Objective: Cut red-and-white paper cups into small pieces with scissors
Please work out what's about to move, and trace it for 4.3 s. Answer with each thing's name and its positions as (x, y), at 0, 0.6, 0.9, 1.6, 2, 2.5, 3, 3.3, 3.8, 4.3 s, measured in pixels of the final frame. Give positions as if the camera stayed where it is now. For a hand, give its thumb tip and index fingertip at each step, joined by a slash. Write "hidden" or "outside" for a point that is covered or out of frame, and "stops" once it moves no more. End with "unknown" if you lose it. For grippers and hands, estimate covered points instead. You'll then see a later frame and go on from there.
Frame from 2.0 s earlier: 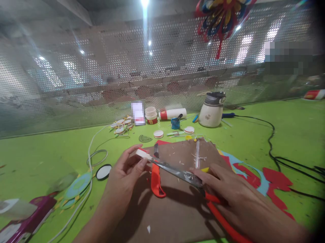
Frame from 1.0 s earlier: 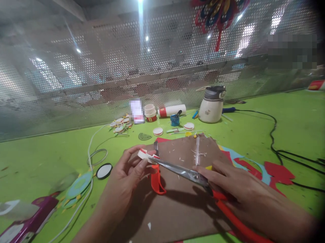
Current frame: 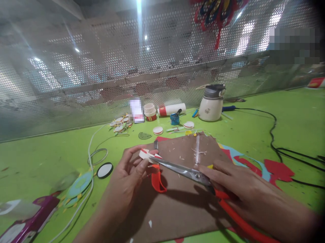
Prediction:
large scissors with red and yellow handles: (204, 180) (203, 179) (203, 180) (203, 181) (202, 179) (202, 179) (203, 180) (203, 180) (203, 180) (212, 169)
right hand: (217, 187)/(196, 177) (216, 188)/(197, 180) (216, 191)/(195, 177) (218, 191)/(196, 178) (216, 189)/(196, 177) (216, 190)/(196, 177) (219, 191)/(194, 175) (218, 192)/(195, 174) (219, 192)/(195, 173) (206, 182)/(194, 163)

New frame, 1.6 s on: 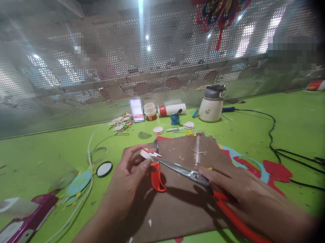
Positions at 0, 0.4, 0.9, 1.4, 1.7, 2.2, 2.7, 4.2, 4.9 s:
large scissors with red and yellow handles: (203, 180) (202, 179) (202, 179) (203, 180) (203, 179) (203, 179) (212, 169) (216, 201) (216, 200)
red-and-white paper cup bottom: (148, 155) (147, 155) (148, 156) (148, 155) (148, 155) (148, 155) (142, 153) (145, 174) (146, 172)
left hand: (152, 155)/(148, 148) (152, 155)/(148, 149) (152, 157)/(149, 149) (152, 156)/(149, 149) (152, 155)/(149, 148) (153, 156)/(148, 149) (146, 152)/(141, 147) (147, 168)/(155, 165) (146, 167)/(156, 162)
right hand: (217, 191)/(195, 177) (215, 189)/(196, 177) (216, 190)/(196, 177) (218, 191)/(194, 174) (218, 191)/(195, 173) (219, 191)/(195, 172) (206, 181)/(194, 162) (225, 232)/(199, 201) (221, 229)/(194, 200)

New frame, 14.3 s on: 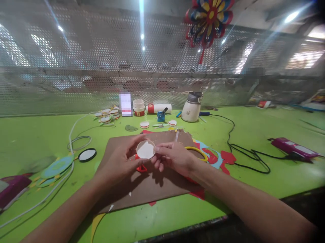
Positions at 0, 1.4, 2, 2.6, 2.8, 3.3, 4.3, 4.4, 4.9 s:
large scissors with red and yellow handles: (192, 157) (192, 157) (192, 157) (192, 157) (192, 157) (192, 157) (177, 150) (177, 152) (176, 155)
red-and-white paper cup bottom: (146, 150) hidden (124, 141) (119, 124) (122, 128) (122, 131) hidden hidden hidden
red-and-white paper cup bottom: (145, 125) (145, 125) (145, 125) (145, 125) (145, 125) (145, 125) (140, 119) (137, 119) (123, 126)
right hand: (150, 148)/(150, 155) (159, 142)/(159, 137) (155, 150)/(157, 149) (154, 158)/(157, 159) (156, 158)/(157, 162) (157, 158)/(157, 161) (177, 157)/(177, 148) (178, 158)/(177, 149) (178, 162)/(178, 156)

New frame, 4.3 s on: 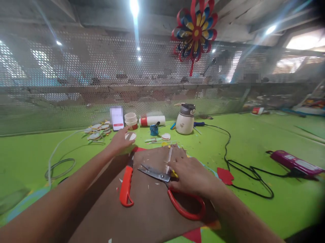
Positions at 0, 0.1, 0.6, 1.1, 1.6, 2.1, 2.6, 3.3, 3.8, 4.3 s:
large scissors with red and yellow handles: (168, 179) (168, 180) (169, 181) (153, 191) (153, 191) (153, 191) (156, 192) (162, 182) (169, 179) (169, 179)
red-and-white paper cup bottom: (131, 137) (127, 138) (103, 155) (122, 170) (139, 183) (138, 201) (130, 206) (135, 200) (130, 195) (130, 195)
orange utility knife: (127, 181) (127, 181) (127, 181) (127, 181) (127, 181) (123, 174) (112, 176) (111, 181) stops
brown cardboard sheet: (140, 197) (140, 197) (140, 197) (140, 197) (140, 197) (140, 197) (140, 197) (140, 197) (140, 197) (137, 185)
left hand: (137, 137)/(134, 129) (134, 141)/(128, 128) (103, 147)/(113, 148) (118, 158)/(130, 163) (124, 171)/(134, 187) (120, 187)/(126, 177) (120, 180)/(122, 172) (136, 212)/(142, 185) (126, 190)/(133, 173) unknown
right hand: (170, 183)/(170, 171) (171, 184)/(170, 172) (172, 188)/(172, 179) (145, 170)/(142, 159) (137, 195)/(136, 167) (135, 215)/(135, 197) (146, 183)/(140, 170) (150, 171)/(146, 172) outside/(153, 239) (160, 214)/(163, 226)

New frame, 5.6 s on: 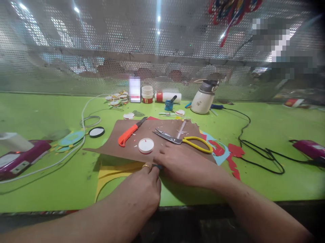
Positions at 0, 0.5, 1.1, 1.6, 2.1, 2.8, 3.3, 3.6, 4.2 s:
brown cardboard sheet: (152, 140) (153, 141) (153, 141) (153, 141) (153, 141) (148, 149) stops
small red paper scrap: hidden (153, 178) (150, 177) (151, 180) (153, 190) (153, 196) (151, 197) (152, 199) (128, 118)
left hand: (153, 190)/(163, 186) (149, 176)/(163, 174) (148, 175)/(149, 181) (150, 175)/(152, 183) (147, 214)/(157, 197) (140, 198)/(151, 206) (144, 195)/(147, 202) (144, 195)/(148, 201) (129, 118)/(128, 117)
right hand: (166, 163)/(161, 168) (165, 163)/(159, 165) (163, 162)/(154, 158) (165, 162)/(160, 165) (164, 163)/(160, 166) (148, 149)/(150, 144) (149, 150)/(149, 144) (151, 153)/(151, 147) (143, 151)/(143, 137)

